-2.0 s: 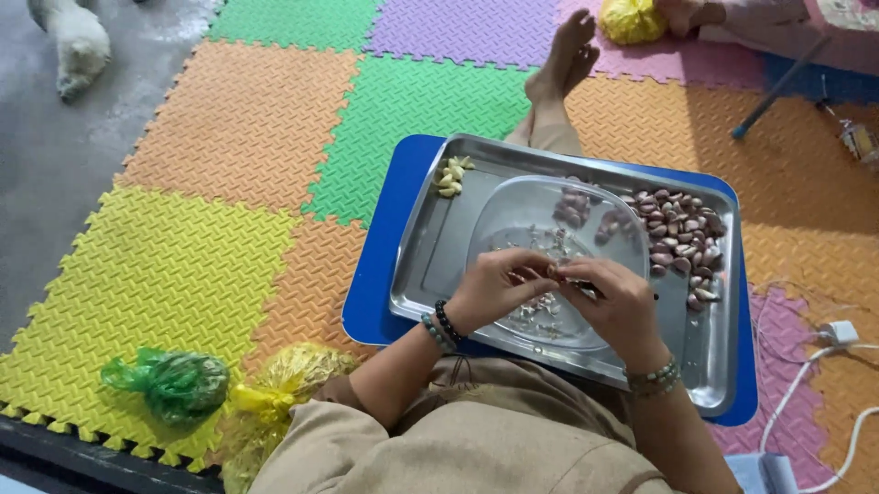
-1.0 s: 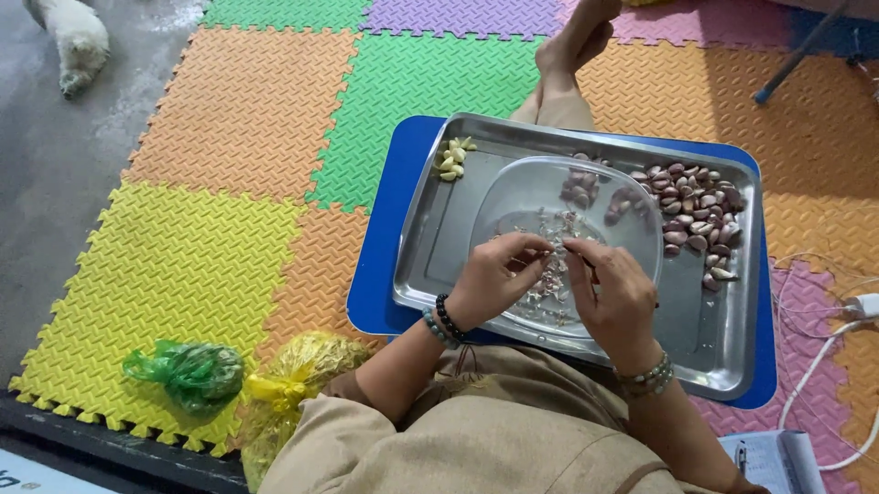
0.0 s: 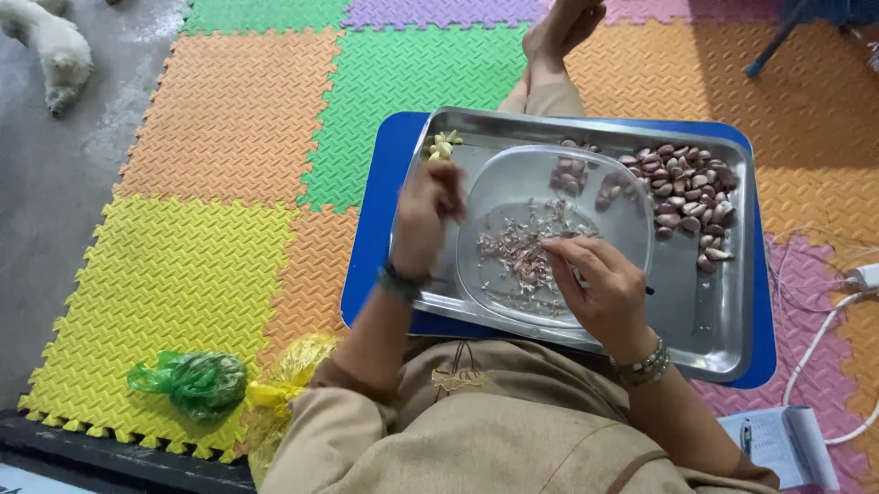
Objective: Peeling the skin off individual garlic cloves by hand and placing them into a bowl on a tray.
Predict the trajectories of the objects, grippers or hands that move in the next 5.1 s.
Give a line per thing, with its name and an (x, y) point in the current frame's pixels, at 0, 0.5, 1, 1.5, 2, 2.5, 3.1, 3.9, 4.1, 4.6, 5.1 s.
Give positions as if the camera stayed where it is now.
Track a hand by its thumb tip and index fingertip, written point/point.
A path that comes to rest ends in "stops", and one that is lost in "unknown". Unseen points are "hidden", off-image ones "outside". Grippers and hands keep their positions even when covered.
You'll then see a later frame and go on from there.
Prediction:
garlic clove: hidden hidden hidden (518, 227) (541, 237) (543, 234) (539, 238) (542, 241) stops
left hand: (437, 182)/(461, 176) (447, 167)/(446, 163) (434, 158)/(436, 135) (522, 230)/(516, 203) (542, 251)/(533, 218) (537, 247)/(526, 228) (540, 248)/(530, 227) (539, 252)/(526, 240) (542, 257)/(528, 244) stops
right hand: (548, 253)/(544, 242) (548, 255)/(544, 244) (552, 254)/(550, 239) (555, 244)/(550, 229) (555, 242)/(554, 229) (568, 236)/(564, 226) (552, 245)/(547, 235) (557, 246)/(551, 233) stops

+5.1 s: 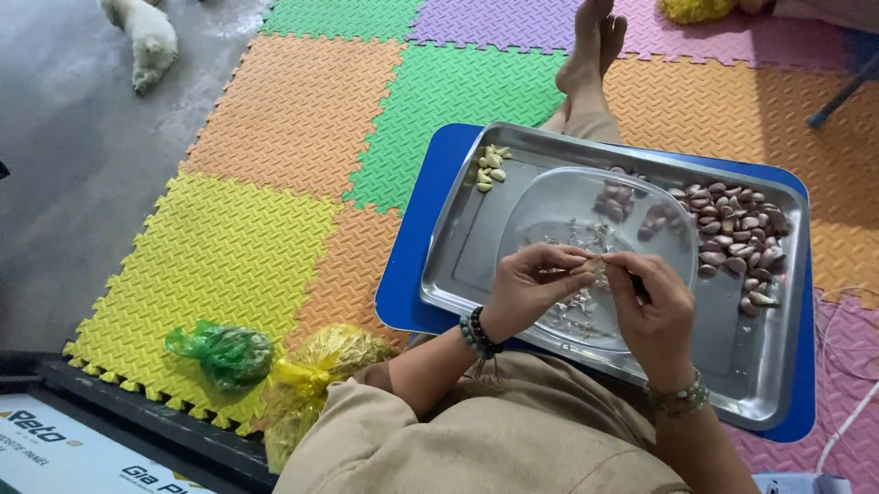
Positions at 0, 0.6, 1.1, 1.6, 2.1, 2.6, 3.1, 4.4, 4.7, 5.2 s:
small black-handled knife: (640, 288) (643, 290) (666, 296) (650, 292) (652, 294) (653, 297) (642, 292) (654, 295) (653, 294) (648, 298)
left hand: (593, 280)/(582, 265) (591, 273)/(589, 254) (588, 270)/(588, 253) (586, 261)/(589, 246) (596, 274)/(595, 258) (591, 273)/(588, 266) (576, 258)/(579, 248) (593, 273)/(590, 258) (590, 269)/(587, 256) (597, 273)/(593, 263)
right hand: (610, 264)/(606, 259) (610, 261)/(607, 254) (634, 262)/(629, 250) (610, 265)/(609, 255) (606, 270)/(602, 259) (616, 265)/(611, 254) (607, 274)/(613, 264) (621, 268)/(616, 259) (620, 272)/(619, 260) (602, 281)/(603, 272)

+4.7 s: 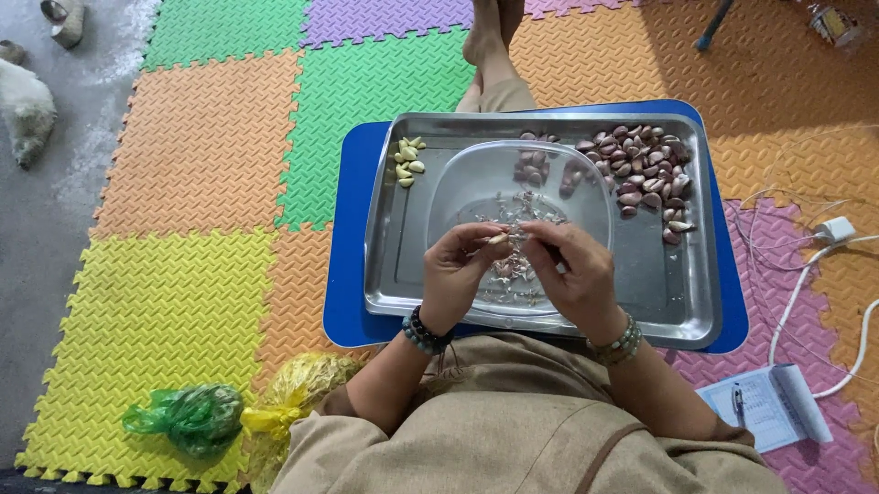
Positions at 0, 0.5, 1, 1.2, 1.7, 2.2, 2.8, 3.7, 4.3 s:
right hand: (527, 241)/(522, 229) (514, 253)/(512, 244) (518, 245)/(515, 239) (517, 243)/(513, 240) (516, 245)/(515, 231) (521, 247)/(513, 242) (523, 247)/(516, 244) (519, 247)/(510, 234) (510, 249)/(504, 239)

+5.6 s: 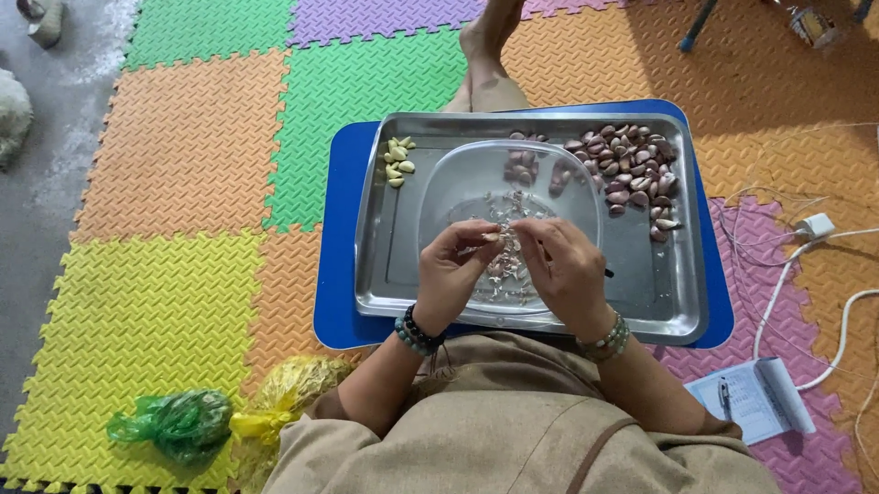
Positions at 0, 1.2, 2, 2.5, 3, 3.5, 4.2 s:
right hand: (520, 232)/(513, 224) (508, 243)/(502, 230) (518, 239)/(509, 230) (505, 250)/(501, 236) (509, 246)/(501, 235) (524, 238)/(520, 226) (524, 239)/(517, 221)

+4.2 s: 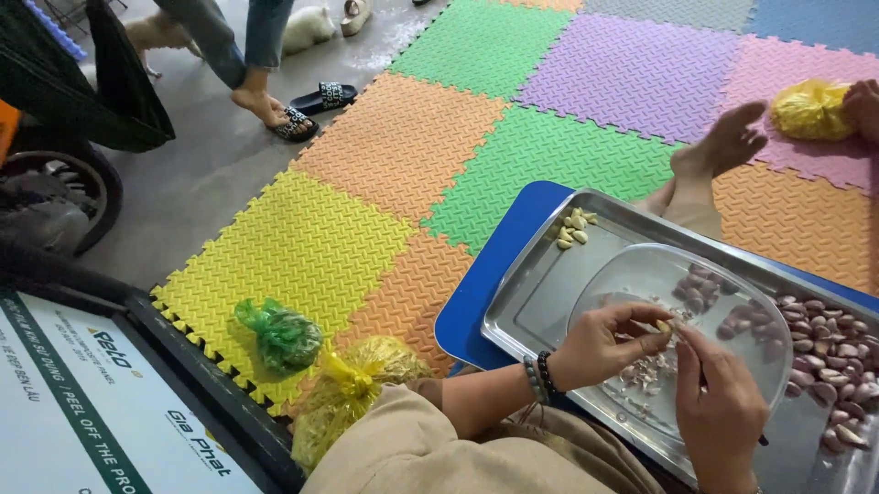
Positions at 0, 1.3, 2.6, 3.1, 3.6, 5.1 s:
small black-handled knife: (721, 388) (733, 381) (742, 390) (734, 387) stops
right hand: (686, 349)/(689, 329) (697, 341)/(695, 322) (705, 344)/(700, 329) (686, 352)/(684, 337) (692, 354)/(688, 336) (683, 351)/(686, 338)

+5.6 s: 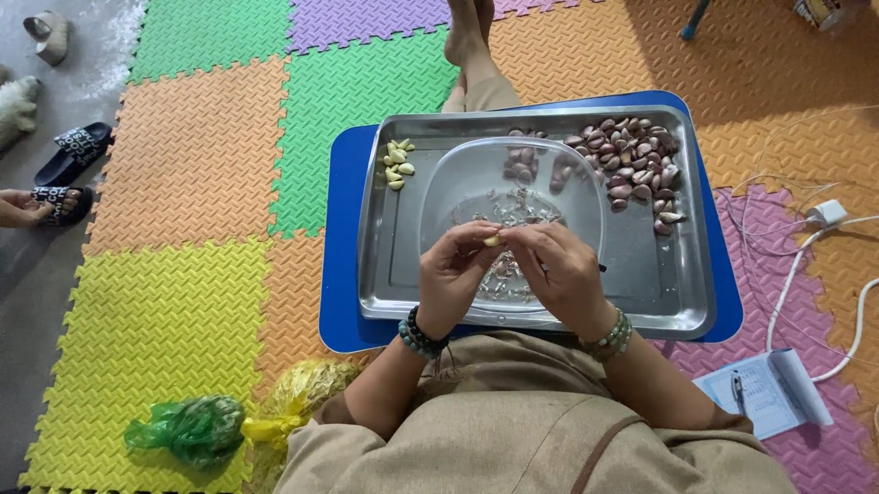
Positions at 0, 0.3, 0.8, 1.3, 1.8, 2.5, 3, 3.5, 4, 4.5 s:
garlic clove: (493, 240) (491, 239) (493, 240) (488, 237) (484, 233) (481, 231) (461, 217) (486, 229) (491, 232) (492, 235)
left hand: (500, 246)/(494, 234) (498, 245)/(491, 233) (498, 244)/(491, 233) (495, 244)/(490, 231) (487, 241)/(484, 227) (483, 238)/(482, 222) (461, 226)/(459, 204) (490, 241)/(485, 215) (492, 244)/(489, 214) (494, 243)/(493, 222)
right hand: (509, 241)/(501, 230) (512, 239)/(505, 228) (507, 241)/(501, 227) (515, 238)/(505, 229) (510, 240)/(504, 223) (512, 240)/(505, 228) (511, 233)/(501, 220) (506, 243)/(499, 228) (523, 230)/(513, 221) (510, 242)/(505, 230)

